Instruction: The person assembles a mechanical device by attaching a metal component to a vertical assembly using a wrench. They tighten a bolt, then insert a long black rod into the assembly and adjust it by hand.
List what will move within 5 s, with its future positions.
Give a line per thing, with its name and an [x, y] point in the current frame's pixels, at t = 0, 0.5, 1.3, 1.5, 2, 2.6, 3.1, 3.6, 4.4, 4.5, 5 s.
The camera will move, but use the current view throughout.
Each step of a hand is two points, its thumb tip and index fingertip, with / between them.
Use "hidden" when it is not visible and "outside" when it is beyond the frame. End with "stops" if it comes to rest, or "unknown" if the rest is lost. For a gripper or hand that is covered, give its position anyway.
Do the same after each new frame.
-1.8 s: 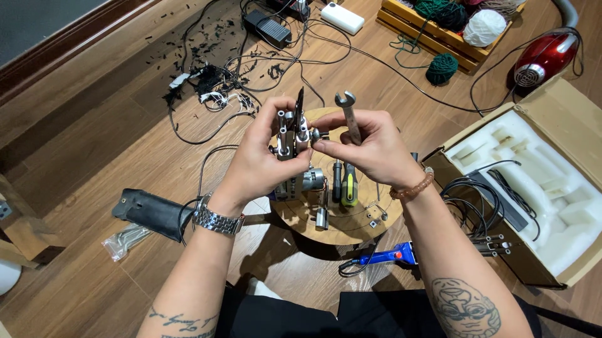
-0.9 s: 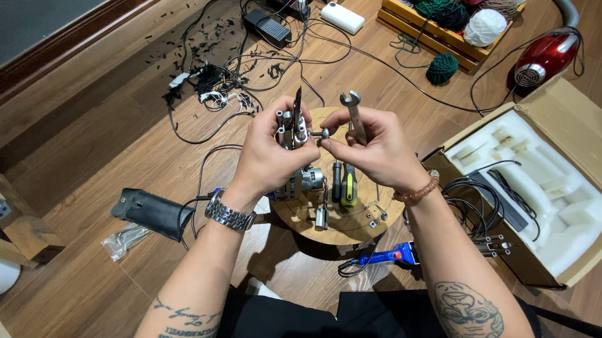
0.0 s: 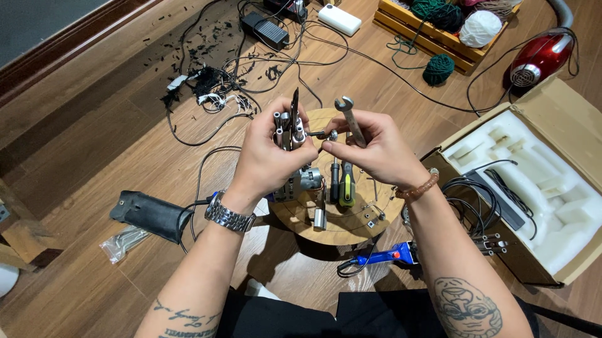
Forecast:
steel open-end wrench: [353, 123] [352, 181] [369, 164] [357, 125] [337, 123] [334, 125] [334, 122] [361, 111] [386, 146] [389, 142] [368, 138]
round silver nut: [333, 135] [327, 189] [309, 218] stops
small metal spacer: hidden hidden hidden hidden hidden [313, 135] [312, 134] [341, 130] [368, 165] [371, 162] [361, 160]
left hand: [308, 141]/[306, 121] [308, 140]/[306, 121] [306, 143]/[308, 120] [309, 145]/[303, 120] [303, 152]/[300, 116] [302, 152]/[301, 115] [304, 152]/[306, 115] [305, 156]/[305, 118] [296, 171]/[273, 116] [297, 173]/[268, 119] [298, 175]/[268, 120]
right hand: [326, 146]/[326, 128] [316, 205]/[319, 185] [334, 171]/[337, 162] [322, 140]/[321, 121] [308, 142]/[300, 124] [313, 142]/[307, 129] [315, 143]/[308, 131] [346, 139]/[338, 127] [371, 165]/[374, 161] [372, 163]/[376, 157] [362, 155]/[360, 150]

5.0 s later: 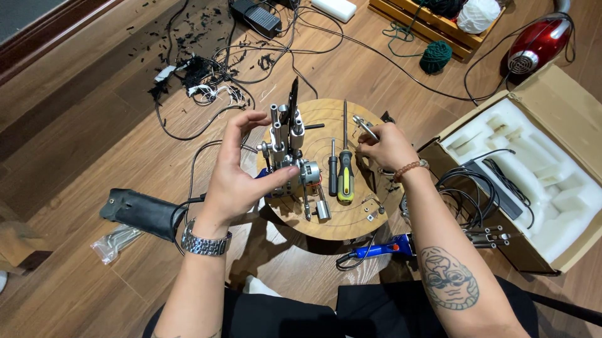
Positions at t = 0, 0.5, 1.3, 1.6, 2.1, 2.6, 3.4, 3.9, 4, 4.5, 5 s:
steel open-end wrench: [367, 130] [385, 108] [337, 113] [335, 113] [332, 114] [336, 117] [399, 102] [368, 144] [367, 145] [397, 113] [347, 112]
left hand: [296, 172]/[263, 114] [297, 170]/[265, 115] [301, 148]/[287, 114] [300, 148]/[288, 114] [301, 148]/[289, 114] [301, 148]/[289, 114] [301, 149]/[289, 117] [302, 153]/[287, 115] [301, 153]/[286, 114] [298, 148]/[287, 117] [299, 148]/[289, 115]
right hand: [360, 148]/[358, 142] [356, 123]/[358, 119] [310, 136]/[300, 119] [311, 137]/[300, 119] [307, 139]/[298, 119] [310, 137]/[302, 119] [371, 123]/[372, 110] [360, 166]/[365, 161] [356, 166]/[362, 160] [363, 125]/[361, 116] [317, 125]/[314, 127]

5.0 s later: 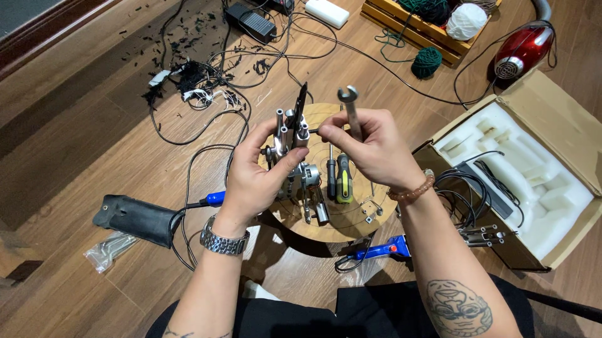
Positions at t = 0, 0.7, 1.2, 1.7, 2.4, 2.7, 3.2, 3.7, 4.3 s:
right hand: [323, 128]/[321, 130] [313, 131]/[309, 128] [315, 125]/[313, 133] [314, 133]/[310, 109] [314, 130]/[310, 121] [310, 128]/[308, 129] [311, 124]/[310, 129] [311, 125]/[311, 134] [311, 124]/[309, 125]

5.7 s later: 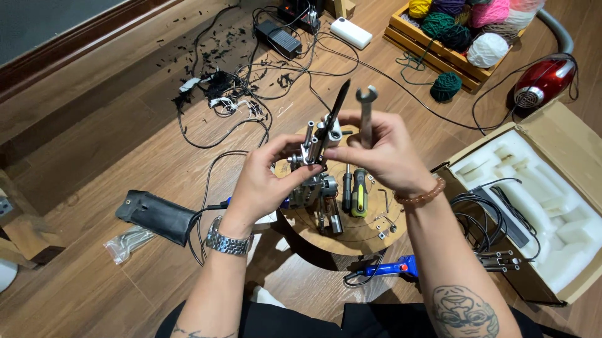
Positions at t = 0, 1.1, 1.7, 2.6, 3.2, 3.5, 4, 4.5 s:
tufting gun with blue handle: [309, 182] [303, 180] [299, 180] [299, 182] [295, 180] [295, 180] [292, 186] [292, 187]
steel open-end wrench: [366, 118] hidden hidden [338, 166] stops
metal block with long black needle: [335, 220] [335, 220] [335, 220] [334, 218] [381, 218] [383, 191] [384, 126] [354, 115]
left hand: [316, 168]/[311, 138] [317, 171]/[306, 142] [316, 172]/[301, 144] [314, 173]/[302, 145] [312, 174]/[299, 144] [311, 173]/[298, 146] stops
right hand: [331, 156]/[330, 121] [317, 155]/[326, 154] [335, 140]/[336, 138] [325, 234]/[332, 212] [386, 237]/[377, 208] [370, 211]/[376, 184] [373, 146]/[364, 115] [338, 144]/[331, 102]

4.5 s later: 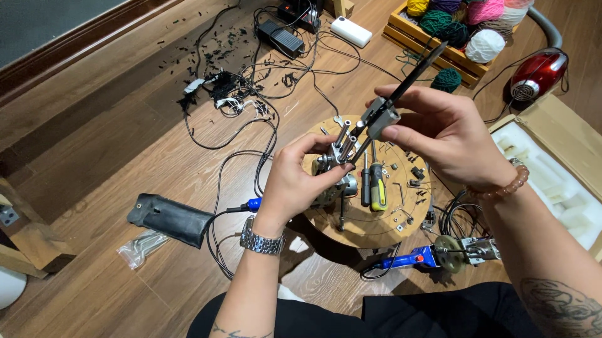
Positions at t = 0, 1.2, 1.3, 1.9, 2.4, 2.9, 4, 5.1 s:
tufting gun with blue handle: [332, 179] [333, 178] [333, 178] [334, 178] [333, 177] [337, 187] [363, 220] [358, 197]
metal block with long black needle: [388, 108] [384, 111] [383, 112] [387, 113] [377, 113] [392, 127] [409, 155] [393, 152]
left hand: [347, 167]/[338, 143] [348, 168]/[338, 141] [349, 168]/[338, 142] [349, 169]/[338, 142] [349, 171]/[331, 149] [360, 172]/[332, 154] [400, 193]/[347, 176] [347, 130]/[351, 140]
right hand: [387, 134]/[376, 93] [374, 151]/[382, 120] [376, 150]/[384, 119] [374, 151]/[380, 117] [366, 147]/[362, 96] [373, 140]/[370, 85] [393, 125]/[376, 106] [368, 142]/[357, 128]

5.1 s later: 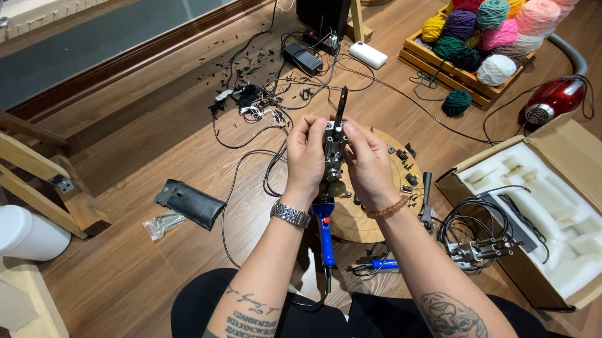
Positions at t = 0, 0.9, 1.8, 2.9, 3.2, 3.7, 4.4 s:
metal block with long black needle: [337, 125] [336, 136] [336, 140] [337, 138] [337, 136] stops
left hand: [322, 119]/[326, 128] [317, 132]/[324, 139] [326, 147]/[323, 139] [332, 159]/[324, 141] [328, 151]/[325, 143] [331, 142]/[326, 142] [332, 140]/[327, 141]
right hand: [341, 131]/[334, 121] [345, 136]/[339, 125] [314, 204]/[352, 180] [303, 196]/[346, 173] [306, 185]/[328, 187] [303, 198]/[344, 184] [306, 191]/[340, 193]

